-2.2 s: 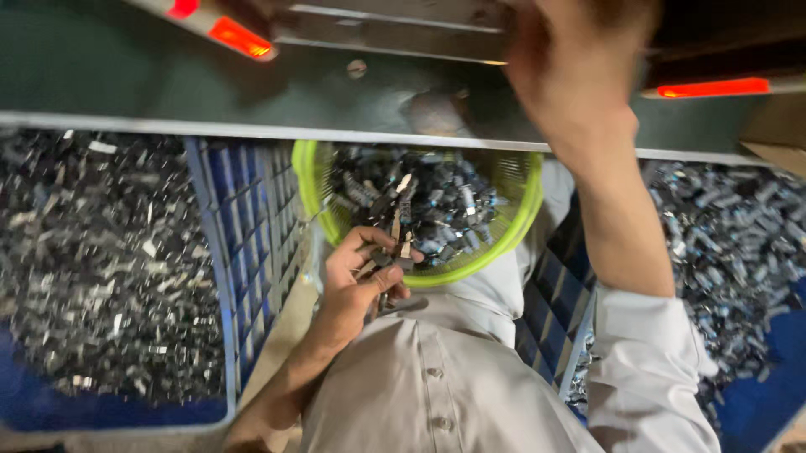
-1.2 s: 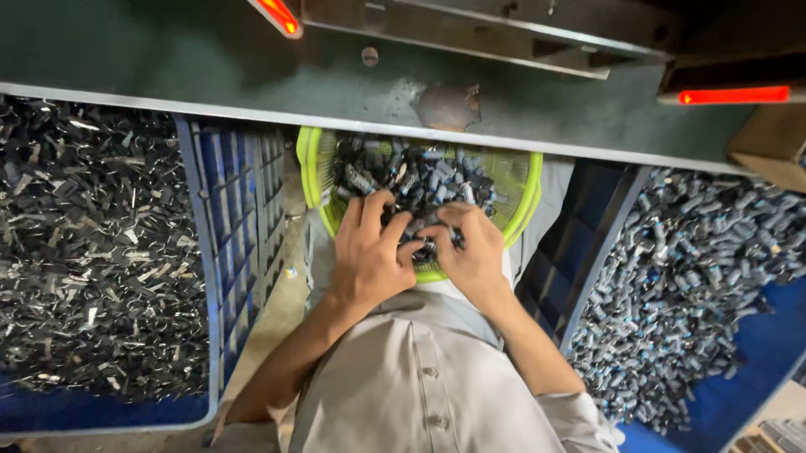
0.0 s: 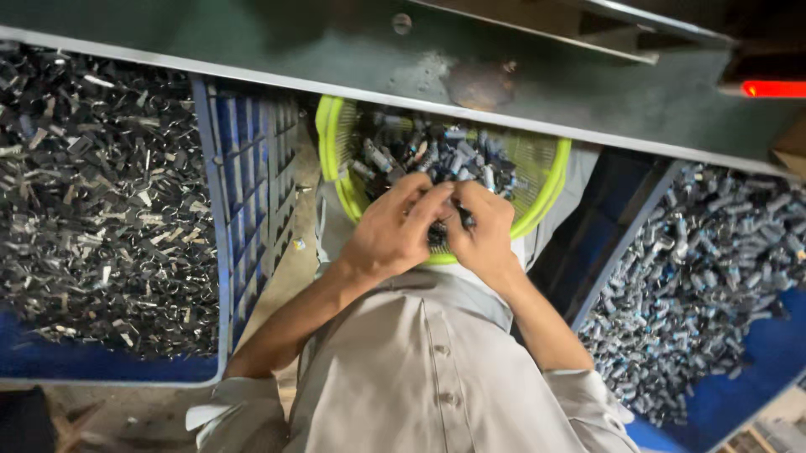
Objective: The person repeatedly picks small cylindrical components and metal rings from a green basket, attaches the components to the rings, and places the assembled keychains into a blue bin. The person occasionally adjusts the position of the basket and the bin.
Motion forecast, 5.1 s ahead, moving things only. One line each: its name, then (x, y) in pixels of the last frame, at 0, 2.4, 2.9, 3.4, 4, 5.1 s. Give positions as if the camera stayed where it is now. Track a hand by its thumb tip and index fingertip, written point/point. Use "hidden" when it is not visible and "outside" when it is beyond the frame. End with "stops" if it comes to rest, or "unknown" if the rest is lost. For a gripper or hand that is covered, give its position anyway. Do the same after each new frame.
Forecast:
bunch of dark metal ring clips: (435, 229) hidden hidden hidden (394, 198) (386, 191)

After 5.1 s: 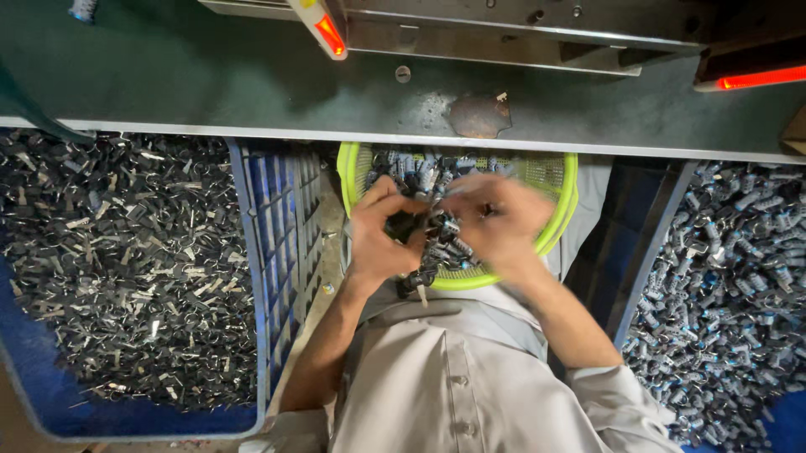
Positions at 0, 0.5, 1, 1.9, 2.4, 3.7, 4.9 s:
bunch of dark metal ring clips: (405, 233) (402, 233) (401, 230) (417, 237) (415, 226) (423, 229) (417, 222)
gray cylindrical component with blue tip: hidden hidden hidden (445, 214) (524, 191) hidden hidden
gray cylindrical component with blue tip: hidden hidden hidden hidden hidden (450, 199) (576, 140)
left hand: (417, 229)/(422, 206) (413, 225)/(411, 214) (409, 231)/(411, 206) (425, 231)/(429, 214) (427, 233)/(405, 229) (434, 222)/(431, 203) (432, 218)/(431, 196)
right hand: (475, 191)/(479, 192) (576, 95)/(621, 91) unknown

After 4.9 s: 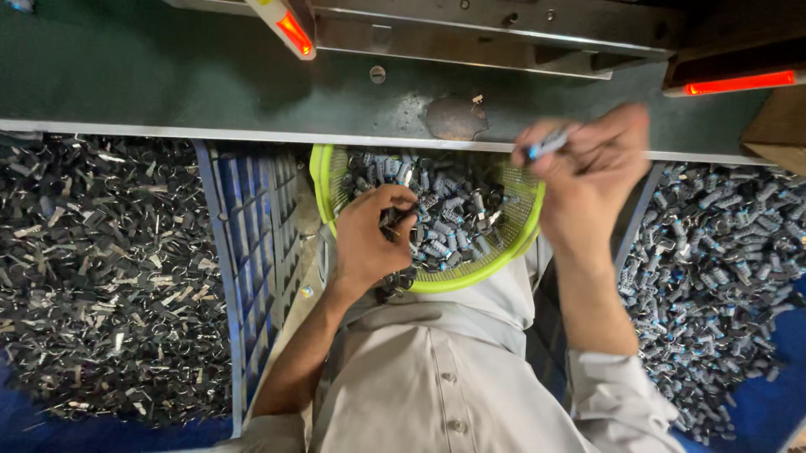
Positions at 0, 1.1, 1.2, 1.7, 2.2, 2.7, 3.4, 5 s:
bunch of dark metal ring clips: (394, 224) (404, 233) (402, 234) (387, 231) (374, 259) (382, 254) (400, 238) (347, 267)
gray cylindrical component with blue tip: hidden (428, 213) (470, 190) (537, 94) hidden hidden hidden hidden
left hand: (409, 220)/(408, 199) (412, 232)/(410, 212) (411, 231)/(407, 213) (399, 228)/(398, 220) (385, 249)/(387, 243) (395, 241)/(396, 234) (418, 231)/(411, 213) (359, 258)/(345, 252)
right hand: (531, 144)/(579, 137) (430, 218)/(443, 206) (466, 199)/(491, 193) (544, 104)/(566, 109) (536, 95)/(533, 71) (425, 237)/(429, 224) (425, 223)/(433, 210) unknown

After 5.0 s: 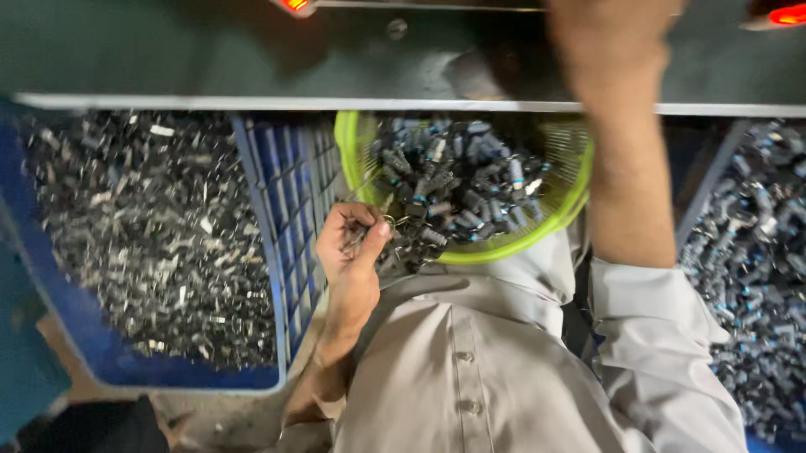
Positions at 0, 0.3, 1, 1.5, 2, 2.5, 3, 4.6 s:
bunch of dark metal ring clips: (375, 234) (361, 235) (368, 223) (370, 220) (381, 215) (370, 219) (366, 226) (377, 222)
gray cylindrical component with blue tip: hidden hidden hidden (396, 202) (521, 101) hidden hidden hidden
left hand: (388, 225)/(373, 219) (367, 239)/(355, 233) (373, 214)/(358, 198) (385, 208)/(374, 204) (381, 209)/(386, 195) (384, 205)/(369, 208) (371, 214)/(345, 206) (393, 211)/(388, 199)

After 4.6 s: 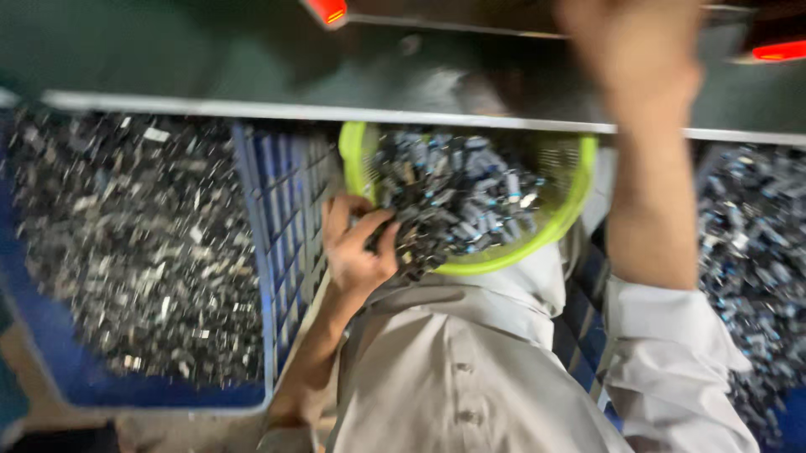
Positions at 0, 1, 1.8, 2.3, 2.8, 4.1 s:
bunch of dark metal ring clips: (375, 233) (354, 222) (368, 214) (360, 227) (361, 230) (381, 241)
gray cylindrical component with blue tip: hidden hidden (396, 199) outside hidden hidden
left hand: (391, 222)/(387, 211) (374, 216)/(367, 204) (382, 204)/(375, 196) (383, 211)/(360, 200) (378, 217)/(380, 181) (400, 236)/(381, 218)
right hand: (595, 6)/outside (528, 114)/(525, 102) (410, 199)/(402, 187) outside (620, 9)/outside (423, 215)/(413, 207)

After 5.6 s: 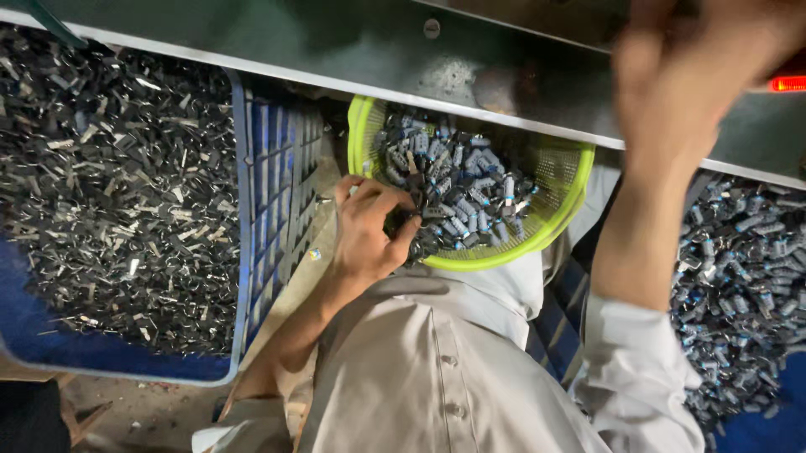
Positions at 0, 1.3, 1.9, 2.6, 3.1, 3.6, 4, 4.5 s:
bunch of dark metal ring clips: (398, 223) (400, 216) (398, 212) (399, 229) (420, 243) (419, 235) (421, 243) (410, 232)
left hand: (416, 220)/(410, 209) (398, 207)/(396, 203) (409, 221)/(407, 188) (414, 228)/(420, 203) (423, 228)/(433, 234) (416, 245)/(435, 231) (422, 238)/(421, 235) (423, 223)/(424, 207)
right hand: (661, 9)/(675, 0) (694, 47)/(749, 50) (576, 123)/(580, 111) (472, 181)/(494, 179) unknown

